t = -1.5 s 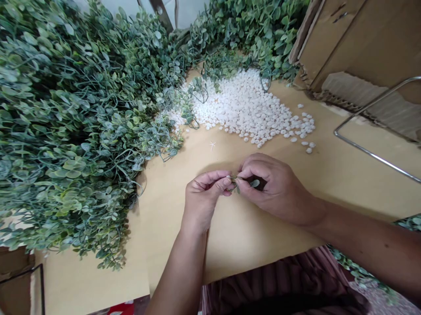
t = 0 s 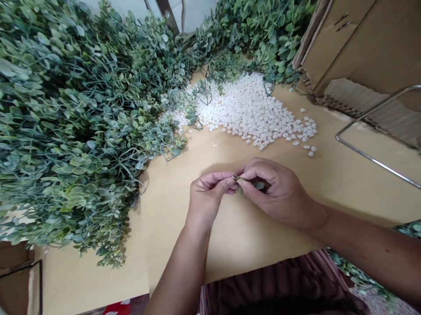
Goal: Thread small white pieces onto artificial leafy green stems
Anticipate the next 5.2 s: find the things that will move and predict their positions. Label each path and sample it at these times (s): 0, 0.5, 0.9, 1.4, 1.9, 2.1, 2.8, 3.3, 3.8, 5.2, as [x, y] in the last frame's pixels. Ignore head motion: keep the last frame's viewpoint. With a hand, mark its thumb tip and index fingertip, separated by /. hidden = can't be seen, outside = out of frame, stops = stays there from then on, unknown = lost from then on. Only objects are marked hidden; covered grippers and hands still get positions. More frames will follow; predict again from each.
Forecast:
green leafy sprig with looped stem: [239, 184] [240, 185] [241, 183] [241, 185] [241, 185] [242, 185] [244, 186] [245, 184] [247, 182] [249, 185]
right hand: [242, 180]/[243, 189] [243, 180]/[245, 189] [243, 180]/[247, 189] [242, 180]/[247, 189] [242, 180]/[245, 189] [243, 179]/[246, 187] [242, 179]/[243, 186] [240, 178]/[240, 181] [242, 178]/[245, 183] [242, 179]/[244, 184]

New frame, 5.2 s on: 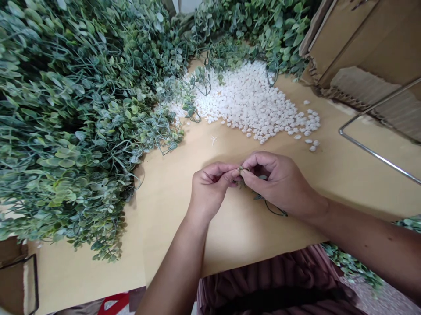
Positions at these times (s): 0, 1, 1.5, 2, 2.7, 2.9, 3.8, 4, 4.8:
green leafy sprig with looped stem: [249, 179] [249, 173] [243, 171] [257, 167] [248, 169] [253, 164] [245, 184] [247, 185] [251, 186]
small white bud piece: hidden hidden hidden hidden hidden [243, 125] [237, 165] [236, 168] [240, 168]
left hand: [246, 170]/[241, 169] [234, 163]/[224, 166] [229, 165]/[220, 168] [231, 170]/[221, 171] [245, 131]/[247, 132] [243, 128]/[239, 130] [244, 168]/[240, 162] [244, 170]/[238, 166] [249, 171]/[241, 167]
right hand: [242, 173]/[244, 179] [258, 159]/[270, 172] [241, 170]/[236, 159] [255, 157]/[252, 171] [253, 164]/[242, 165] [257, 157]/[258, 168] [243, 175]/[258, 186] [243, 175]/[260, 186] [246, 175]/[263, 186]

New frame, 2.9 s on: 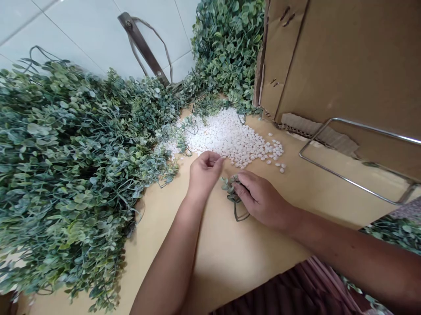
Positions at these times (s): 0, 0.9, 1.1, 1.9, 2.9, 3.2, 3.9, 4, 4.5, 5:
green leafy sprig with looped stem: [233, 190] [229, 208] [230, 209] [234, 210] [234, 199] [236, 198] [245, 184] [246, 183] [247, 183] [246, 190]
small white bud piece: [223, 158] [221, 193] [219, 195] [223, 195] [232, 184] [237, 186] [251, 177] [251, 178] [250, 176] [245, 185]
small white bud piece: hidden hidden hidden hidden hidden hidden hidden hidden [221, 156] [227, 184]
left hand: [223, 160]/[221, 162] [225, 195]/[223, 189] [225, 196]/[222, 193] [229, 197]/[224, 194] [226, 194]/[220, 190] [228, 193]/[222, 187] [230, 171]/[228, 165] [224, 165]/[224, 160] [221, 161]/[223, 159] [230, 187]/[229, 180]
right hand: [235, 184]/[238, 193] [226, 200]/[240, 209] [227, 200]/[242, 209] [229, 200]/[243, 209] [225, 195]/[234, 197] [226, 200]/[224, 194] [239, 184]/[240, 190] [239, 184]/[240, 191] [239, 181]/[241, 191] [233, 188]/[237, 196]

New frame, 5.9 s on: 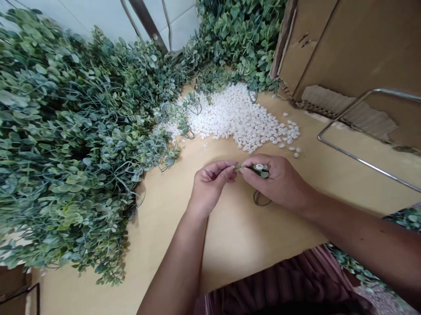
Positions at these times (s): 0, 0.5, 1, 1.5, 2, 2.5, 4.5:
left hand: [239, 168]/[237, 166] [241, 168]/[236, 166] [241, 169]/[237, 167] [240, 168]/[236, 166] [240, 169]/[237, 166] [240, 169]/[237, 167] [169, 162]/[169, 158]

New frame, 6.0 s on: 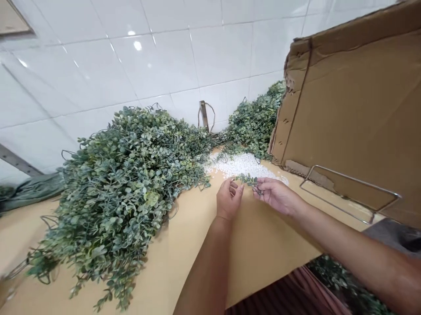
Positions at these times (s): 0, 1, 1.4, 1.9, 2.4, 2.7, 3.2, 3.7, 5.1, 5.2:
green leafy sprig: [248, 181] [229, 180] [229, 182] [233, 184] [230, 186] [232, 185] [240, 184] [279, 189] [270, 191] [273, 191]
left hand: [242, 185]/[239, 182] [230, 180]/[229, 186] [226, 185]/[226, 187] [233, 185]/[230, 189] [228, 181]/[228, 187] [228, 183]/[230, 189] [239, 184]/[234, 190] [255, 199]/[251, 198] [265, 190]/[263, 189] [269, 192]/[268, 193]
right hand: [257, 190]/[258, 181] [231, 184]/[235, 183] [233, 182]/[234, 185] [240, 186]/[239, 183] [233, 191]/[233, 194] [237, 189]/[229, 184] [243, 179]/[248, 188] [282, 183]/[284, 193] [272, 191]/[270, 194] [272, 190]/[270, 193]

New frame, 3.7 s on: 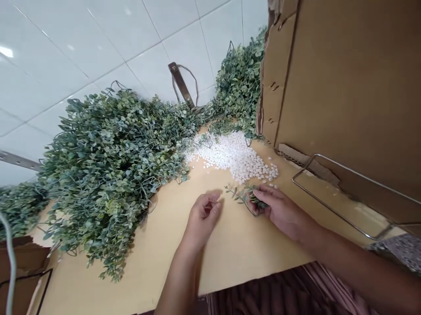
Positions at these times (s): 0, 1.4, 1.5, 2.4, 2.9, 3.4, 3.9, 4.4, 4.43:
green leafy sprig: [247, 196] [241, 194] [243, 194] [240, 197] [235, 200] [237, 204] stops
left hand: [222, 203]/[221, 199] [233, 193]/[234, 190] [237, 196]/[238, 195] [235, 194]/[232, 200] [232, 195]/[228, 201] [232, 197]/[231, 200] [228, 195]/[227, 196] [231, 198]/[227, 198] [231, 198]/[227, 198]
right hand: [250, 190]/[254, 200] [243, 194]/[242, 196] [242, 194]/[242, 196] [239, 191]/[244, 195] [235, 203]/[234, 193] [235, 203]/[235, 209] [234, 202]/[236, 213] stops

